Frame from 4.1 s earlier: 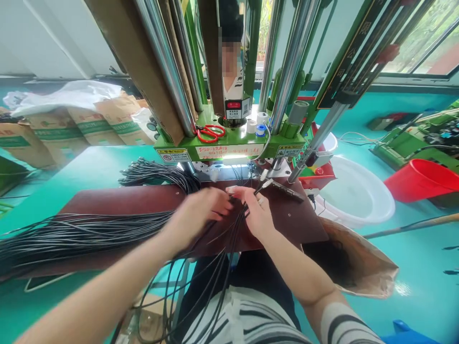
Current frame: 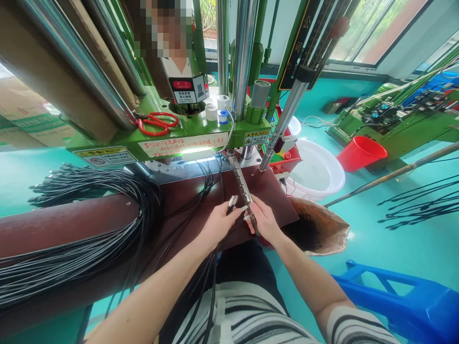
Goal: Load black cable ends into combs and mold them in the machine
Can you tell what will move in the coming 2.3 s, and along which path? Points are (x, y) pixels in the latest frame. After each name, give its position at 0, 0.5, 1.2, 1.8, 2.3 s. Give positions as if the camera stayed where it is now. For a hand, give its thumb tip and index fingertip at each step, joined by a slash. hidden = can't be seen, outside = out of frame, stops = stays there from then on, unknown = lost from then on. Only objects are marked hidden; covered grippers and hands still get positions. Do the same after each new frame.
metal comb bar: (243, 190) (241, 192) (238, 192) (235, 196) (234, 197)
left hand: (243, 208)/(236, 216) (240, 210)/(234, 216) (238, 208)/(233, 216) (238, 208)/(232, 218) (231, 202)/(224, 210)

